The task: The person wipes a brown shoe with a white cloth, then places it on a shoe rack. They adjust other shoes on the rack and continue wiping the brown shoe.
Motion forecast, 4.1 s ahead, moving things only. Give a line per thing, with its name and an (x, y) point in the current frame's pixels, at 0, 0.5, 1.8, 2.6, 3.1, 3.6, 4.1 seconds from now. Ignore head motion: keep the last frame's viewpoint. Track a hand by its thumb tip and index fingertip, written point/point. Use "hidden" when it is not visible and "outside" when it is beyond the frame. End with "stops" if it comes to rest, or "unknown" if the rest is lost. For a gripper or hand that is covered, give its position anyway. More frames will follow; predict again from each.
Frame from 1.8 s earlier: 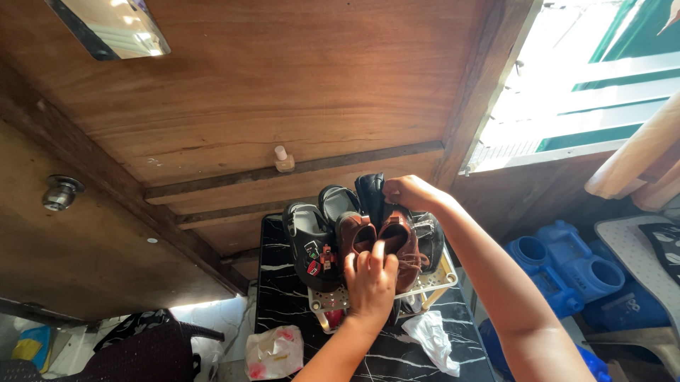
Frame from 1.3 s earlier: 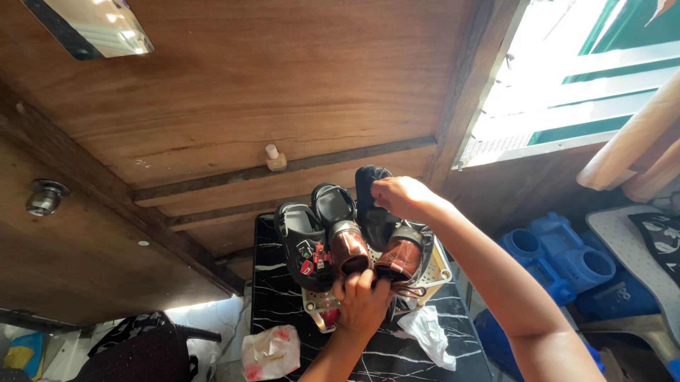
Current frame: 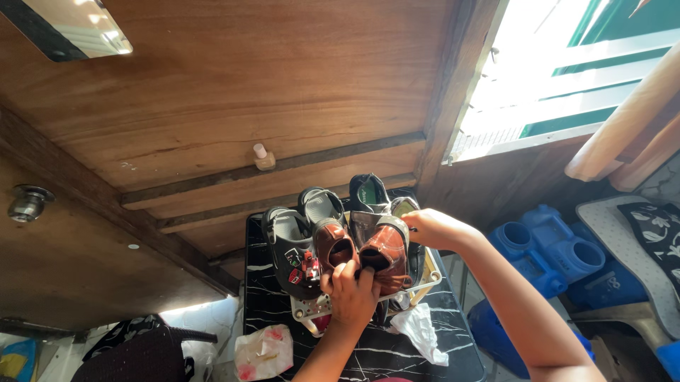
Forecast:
brown lace-up shoe: (387, 254) (381, 260) (379, 264) (370, 260) (359, 245) stops
black loafer with green insole: (409, 225) (408, 224) (415, 240) (404, 246) (392, 223) stops
white plastic shoe rack: (370, 297) (370, 297) (370, 297) (370, 297) (370, 297) (360, 278) (358, 263)
left hand: (375, 279)/(370, 268) (373, 279)/(368, 269) (388, 275)/(372, 262) (386, 268)/(371, 249) (337, 296)/(307, 272) (331, 271)/(307, 246) (329, 256)/(308, 229)
right hand: (402, 236)/(401, 229) (408, 248)/(406, 223) (388, 223)/(379, 207) (398, 208)/(396, 192) (392, 284)/(410, 245) (383, 269)/(402, 232) (381, 253)/(400, 218)

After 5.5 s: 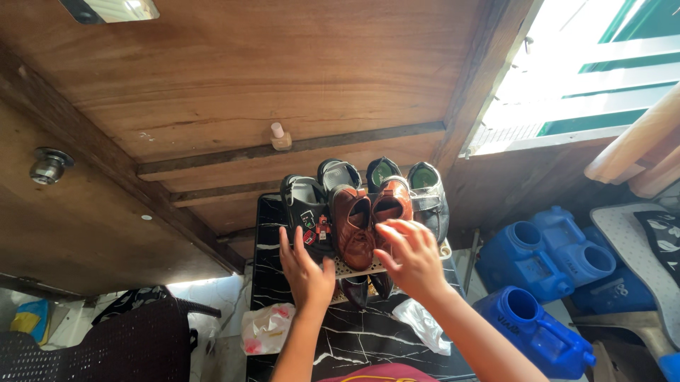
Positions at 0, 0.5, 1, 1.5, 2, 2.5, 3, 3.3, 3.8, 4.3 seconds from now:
brown lace-up shoe: (354, 228) (355, 230) (416, 202) (426, 210) (432, 211) (447, 210) (459, 220) (464, 225) (471, 232) (454, 232)
brown lace-up shoe: (393, 214) (393, 211) (449, 185) (457, 194) (465, 196) (480, 196) (490, 207) (498, 211) (507, 221) (485, 227)
black loafer with green insole: (381, 175) (381, 175) (381, 175) (381, 175) (381, 175) (381, 175) (396, 198) (399, 200) (403, 207) (406, 202)
black clog with red charms: (307, 215) (310, 219) (314, 229) (302, 220) (317, 232) stops
black clog with blue charms: (338, 177) (338, 177) (338, 177) (349, 201) (354, 209) stops
left hand: (326, 258)/(296, 229) (327, 244)/(291, 227) (329, 257)/(297, 240) (351, 211)/(347, 191) (346, 210)/(359, 199) (359, 217)/(362, 200) (395, 202)/(397, 184) (406, 219)/(404, 183) (402, 202)/(399, 192) (425, 238)/(413, 191)
right hand: (376, 253)/(383, 224) (367, 243)/(372, 230) (421, 217)/(426, 208) (435, 221)/(440, 213) (443, 223)/(449, 215) (457, 224)/(463, 215) (469, 231)/(476, 222) (476, 237)/(482, 225) (483, 242)/(489, 232) (469, 240)/(474, 232)

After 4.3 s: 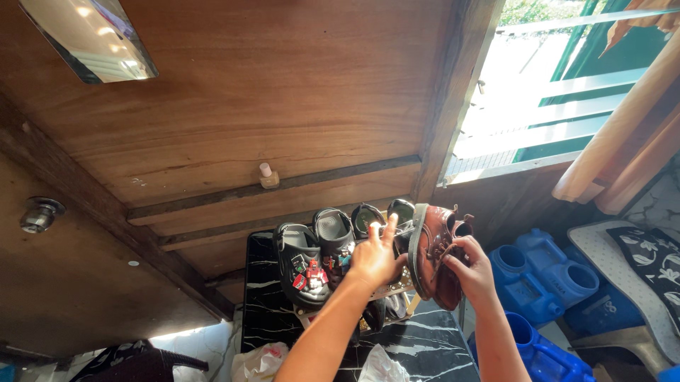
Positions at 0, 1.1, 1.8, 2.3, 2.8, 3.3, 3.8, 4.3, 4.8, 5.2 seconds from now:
brown lace-up shoe: (428, 251) (403, 257) (334, 248) (329, 256) (325, 257) (324, 244) stops
brown lace-up shoe: (454, 244) (434, 258) (377, 233) (367, 242) (361, 243) stops
black loafer with green insole: (370, 227) (352, 200) stops
black clog with red charms: (303, 265) (303, 265) (296, 263) (299, 244) stops
black clog with blue charms: (336, 245) (333, 248) (318, 201) stops
white plastic shoe rack: (374, 295) (374, 295) (374, 295) (374, 295) (374, 295) (374, 295) (359, 296) (356, 294) (359, 282) (363, 278)
left hand: (405, 260)/(389, 216) (352, 297)/(349, 276) (346, 309)/(335, 299) (345, 308)/(325, 287) (345, 305)/(322, 279) (341, 312)/(313, 289) (327, 306)/(288, 282) (339, 300)/(319, 266) (342, 285)/(322, 253) (339, 294)/(336, 276)
right hand: (444, 258)/(449, 250) (421, 263)/(426, 254) (360, 264)/(363, 250) (350, 276)/(353, 262) (354, 281)/(347, 248) (406, 271)/(422, 246) (405, 275)/(418, 243) (386, 282)/(397, 248) (374, 274)/(385, 239) (382, 277)/(386, 264)

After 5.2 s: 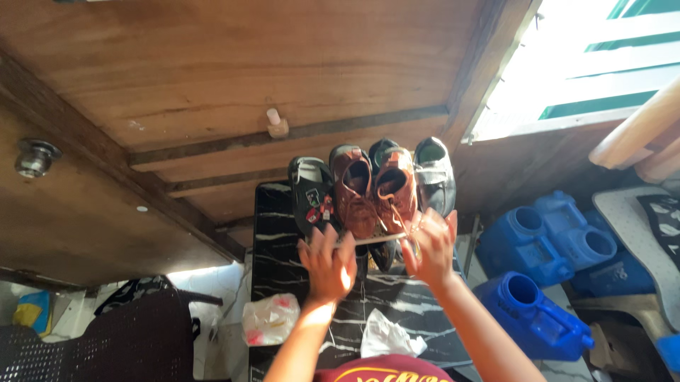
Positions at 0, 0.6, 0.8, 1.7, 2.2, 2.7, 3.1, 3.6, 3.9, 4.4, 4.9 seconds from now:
glossy black flat shoe: (384, 256) hidden hidden (385, 286) (382, 291) (382, 287) (386, 271) (384, 267) (384, 267) (384, 274) (385, 274)
left hand: (353, 254)/(351, 236) (374, 278)/(361, 250) (365, 278)/(360, 252) (367, 346)/(365, 323) (365, 342)/(365, 323) (372, 339)/(370, 320) (379, 332)/(384, 303) (383, 335)/(380, 300) (377, 338)/(375, 304) (367, 336)/(365, 307) (359, 320)/(341, 293)
right hand: (400, 240)/(406, 227) (375, 264)/(370, 249) (376, 264)/(374, 244) (388, 330)/(388, 314) (384, 336)/(382, 319) (362, 303)/(373, 307) (370, 280)/(380, 285) (366, 275)/(374, 274) (373, 291)/(380, 283) (372, 321)/(365, 298) (371, 312)/(370, 303)

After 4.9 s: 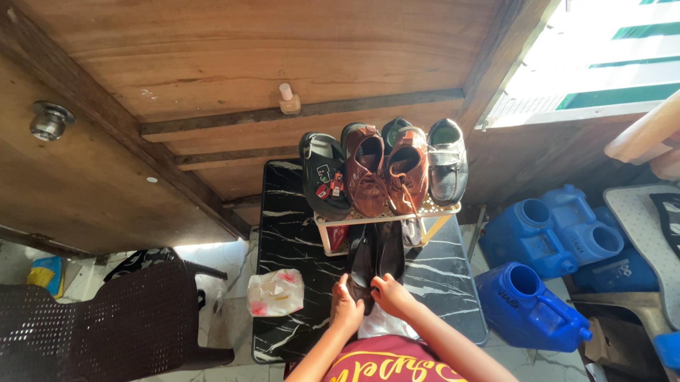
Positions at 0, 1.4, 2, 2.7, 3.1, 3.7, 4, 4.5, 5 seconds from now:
glossy black flat shoe: (361, 265) (364, 297) stops
glossy black flat shoe: (390, 256) (394, 288) stops
left hand: (361, 299)/(344, 272) (366, 236)/(364, 225) (372, 216)/(371, 207) (367, 220)/(368, 213) (365, 220)/(368, 214) (366, 220)/(370, 215) (368, 225)/(373, 218) (345, 300)/(349, 293) (372, 330)/(377, 319)
right hand: (373, 293)/(373, 284) (401, 245)/(401, 244) (393, 245)/(395, 224) (393, 240)/(393, 228) (392, 226)/(387, 213) (400, 241)/(395, 234) (405, 245)/(397, 234) (408, 272)/(402, 256) (401, 310)/(396, 295)

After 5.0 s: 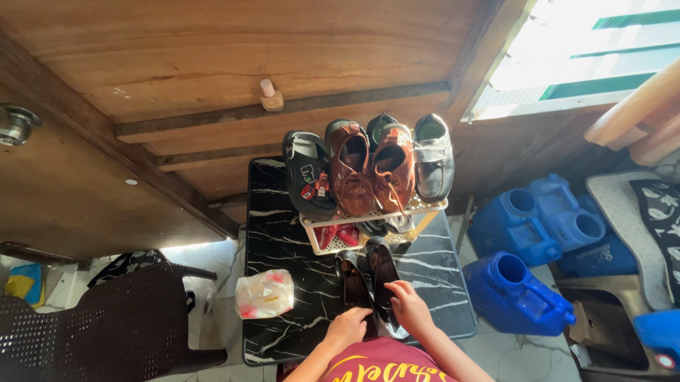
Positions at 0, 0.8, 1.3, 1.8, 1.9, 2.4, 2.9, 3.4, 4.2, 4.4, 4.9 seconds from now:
glossy black flat shoe: (354, 286) (349, 272) (352, 246) (351, 226) (352, 225) (347, 222) hidden hidden (356, 246) stops
glossy black flat shoe: (385, 283) (380, 267) (385, 244) (378, 231) (377, 230) (378, 223) hidden hidden (388, 241) stops
white plastic shoe rack: (374, 215) (374, 215) (374, 215) (374, 215) (374, 215) (374, 215) (374, 215) (374, 215) (372, 204) (371, 203) (368, 240)
left hand: (364, 321)/(369, 310) (366, 314)/(361, 305) (366, 286)/(363, 276) (363, 241)/(357, 230) (362, 240)/(357, 230) (360, 232)/(354, 226) (354, 225)/(347, 221) (355, 249)/(364, 229) (305, 203)/(293, 195) (304, 201)/(297, 194) (299, 243)/(289, 234)
right hand: (393, 300)/(387, 285) (381, 305)/(377, 297) (386, 279)/(382, 271) (380, 232)/(377, 223) (378, 228)/(375, 220) (383, 221)/(379, 214) (378, 223)/(374, 210) (373, 246)/(370, 224) (429, 207)/(444, 192) (421, 201)/(441, 187) (426, 235)/(443, 221)

